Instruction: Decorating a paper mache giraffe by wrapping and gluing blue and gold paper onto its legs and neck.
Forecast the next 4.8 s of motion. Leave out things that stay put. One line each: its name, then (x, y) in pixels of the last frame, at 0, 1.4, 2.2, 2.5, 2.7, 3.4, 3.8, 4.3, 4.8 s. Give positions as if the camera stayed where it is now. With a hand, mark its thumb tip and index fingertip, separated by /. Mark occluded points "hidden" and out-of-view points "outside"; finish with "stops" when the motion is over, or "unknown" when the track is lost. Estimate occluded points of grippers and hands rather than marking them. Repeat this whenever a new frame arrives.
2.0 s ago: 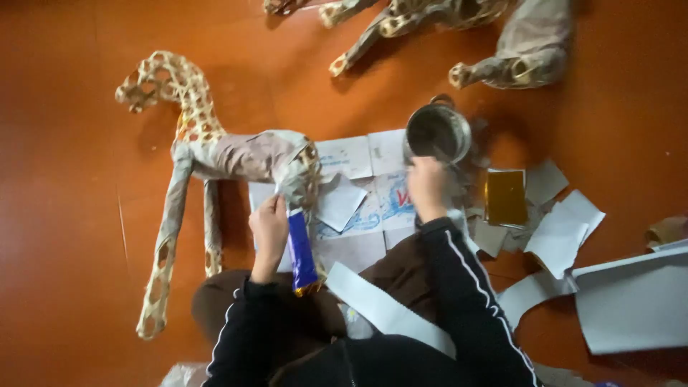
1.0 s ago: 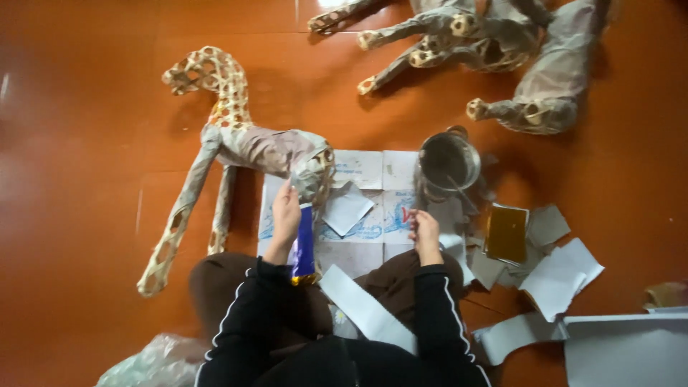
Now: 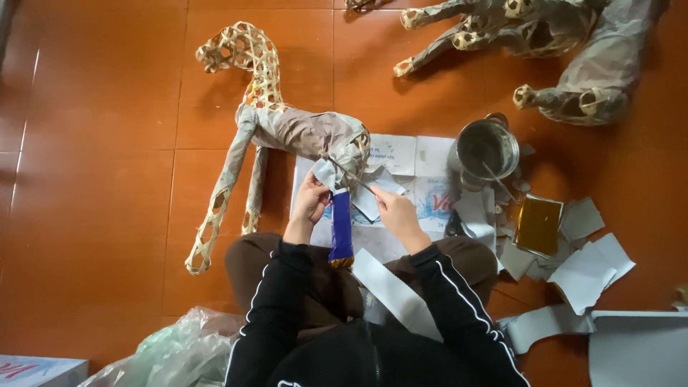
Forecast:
paper mache giraffe on a woven frame: (298, 131) (292, 131) (295, 129) (296, 126) (298, 127) (299, 131) (296, 129) (294, 128) (278, 114)
thin glue stick brush: (354, 177) (493, 177) stops
blue paper strip with white back: (341, 220) (339, 214) (339, 210) (341, 199) (341, 201) (344, 209) (342, 207) (343, 208) (443, 164)
left hand: (333, 188)/(319, 161) (322, 168)/(313, 150) (324, 165)/(324, 148) (356, 213)/(326, 193) (353, 215)/(321, 194) (341, 199)/(322, 185) (348, 217)/(325, 199) (357, 221)/(335, 199) (224, 230)/(216, 222)
right hand: (378, 197)/(370, 186) (442, 221)/(438, 207) (347, 166)/(352, 172) (351, 163)/(354, 171) (352, 162)/(355, 171) (351, 169)/(356, 177) (368, 152)/(375, 147) (355, 135)/(366, 128) (384, 182)/(397, 174)

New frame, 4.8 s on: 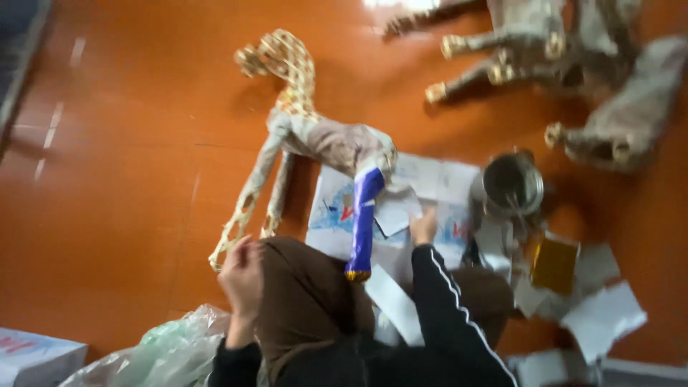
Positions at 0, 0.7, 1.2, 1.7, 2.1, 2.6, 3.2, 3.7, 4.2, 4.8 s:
paper mache giraffe on a woven frame: (328, 140) (337, 144) (385, 115) (398, 143) (425, 153) stops
gold foil sheet with white back: (396, 211) (430, 196) (470, 179) (417, 236) (383, 272) (369, 270) (356, 263) (375, 269) (355, 262) (359, 256)
left hand: (260, 244)/(254, 235) (237, 225)/(233, 212) (329, 202)/(322, 190) (363, 276)/(339, 247) (374, 281)/(375, 286) (357, 268)/(354, 264) (341, 254)/(354, 261) (345, 262)/(356, 264) (342, 258)/(359, 258) (362, 256)/(356, 254)
right hand: (410, 215)/(424, 209) (417, 250)/(406, 230) (462, 202)/(467, 181) unknown

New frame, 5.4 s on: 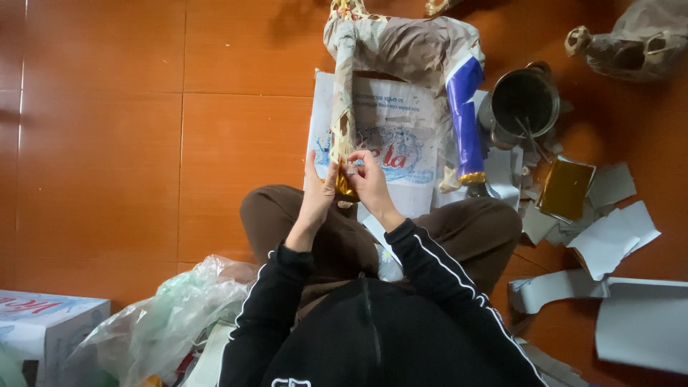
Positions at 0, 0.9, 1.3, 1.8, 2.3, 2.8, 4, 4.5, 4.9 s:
paper mache giraffe on a woven frame: (400, 46) (396, 46) (405, 46) (401, 48) (403, 48) (397, 43) (415, 21) (420, 32) (400, 42)
gold foil sheet with white back: (344, 184) (350, 188) (354, 191) (351, 191) (352, 185) (342, 182) (369, 187) (375, 186) (348, 190)
blue paper strip with white back: (502, 172) (502, 172) (502, 172) (502, 172) (502, 172) (502, 172) hidden (506, 140) (464, 181)
left hand: (339, 161)/(312, 150) (363, 162)/(341, 151) (364, 170)/(347, 155) (363, 160)/(341, 155) (362, 168)/(343, 156) (351, 173)/(338, 154) (349, 180)/(336, 156) (360, 173)/(353, 162) (313, 142)/(300, 143)
right hand: (345, 167)/(347, 160) (369, 169)/(362, 171) (350, 182)/(359, 187) (350, 181)/(354, 170) (364, 173)/(355, 152) (370, 212)/(379, 191) (534, 76)/(537, 73) (519, 101)/(516, 91) (403, 160)/(395, 141)

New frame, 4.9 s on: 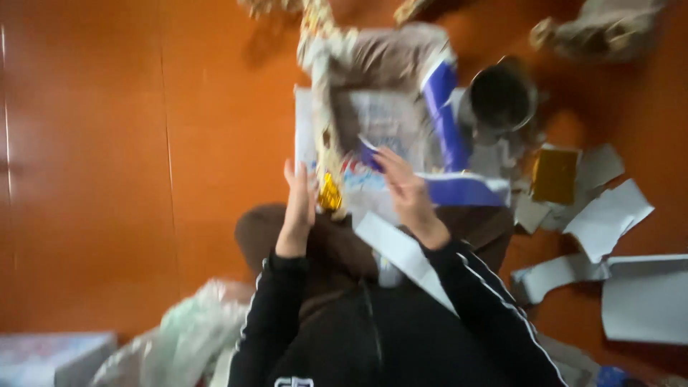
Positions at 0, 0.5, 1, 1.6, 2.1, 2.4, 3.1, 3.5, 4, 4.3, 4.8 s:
paper mache giraffe on a woven frame: (376, 56) (376, 56) (376, 56) (376, 58) (372, 57) (370, 55) (361, 63) (370, 60) (375, 55) (372, 61) (378, 64)
blue paper strip with white back: (441, 187) (398, 188) (396, 176) (397, 178) (400, 191) (326, 189) (323, 167) (334, 168) (341, 166) (363, 176) (298, 153)
left hand: (297, 159)/(286, 159) (319, 189)/(312, 184) (318, 193)/(313, 177) (345, 192)/(316, 174) (340, 188)/(318, 170) (323, 185)/(311, 169) (372, 139)/(388, 105) (334, 177)/(314, 164) (332, 182)/(312, 162) (343, 187)/(313, 167) (304, 110)/(269, 74)
right hand: (384, 170)/(374, 153) (337, 201)/(322, 181) (345, 189)/(345, 190) (339, 195)/(340, 200) (325, 163)/(319, 175) (320, 165)/(317, 168) (319, 184)/(330, 164) (336, 172)/(342, 186) (341, 173)/(334, 174) (311, 161)/(315, 169) (305, 175)/(331, 147)

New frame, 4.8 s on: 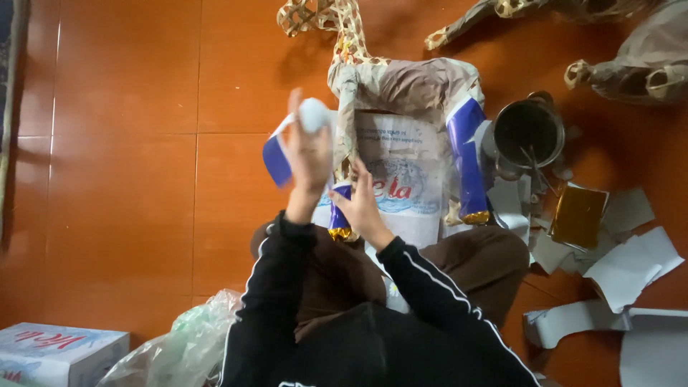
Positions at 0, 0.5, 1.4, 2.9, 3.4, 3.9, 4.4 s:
blue paper strip with white back: (323, 167) (364, 171) (335, 190) (349, 173) (340, 195) (335, 188) (333, 198)
left hand: (330, 126)/(301, 92) (356, 178)/(332, 160) (350, 181)/(318, 152) (350, 175)/(327, 155) (355, 192)/(330, 157) (296, 120)/(254, 96) (355, 114)/(341, 62)
right hand: (326, 188)/(352, 161) (356, 173)/(353, 181) (342, 148)/(335, 166) (335, 160)/(345, 148) (325, 153)/(329, 149) (320, 152)/(329, 148) (332, 162)/(338, 152)

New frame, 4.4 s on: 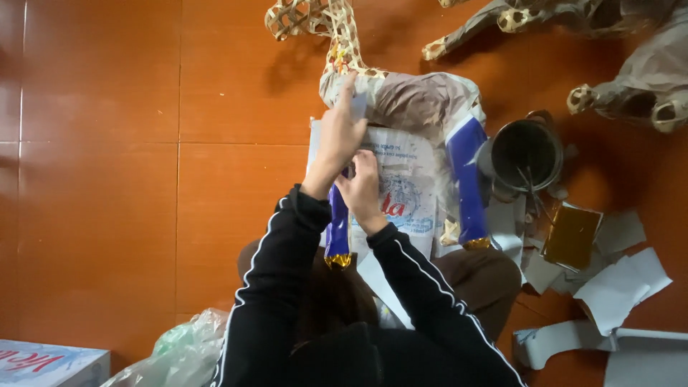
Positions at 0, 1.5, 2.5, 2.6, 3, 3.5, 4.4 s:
thin glue stick brush: (530, 184) (530, 184) (530, 184) (530, 181) (531, 171) (484, 192) (346, 165)
blue paper strip with white back: (339, 210) (340, 203) (331, 200) (329, 201) (326, 198) (329, 196) (336, 200)
left hand: (364, 125)/(353, 72) (354, 170)/(331, 149) (326, 151)/(325, 141) (327, 148)/(323, 140) (325, 145)/(323, 138) (327, 133)/(327, 132) (297, 128)/(314, 122)
right hand: (338, 172)/(346, 162) (327, 136)/(331, 147) (433, 159)/(433, 152) (492, 167)/(489, 168) (526, 184)/(527, 176) (487, 205)/(486, 197) (374, 186)/(359, 171)

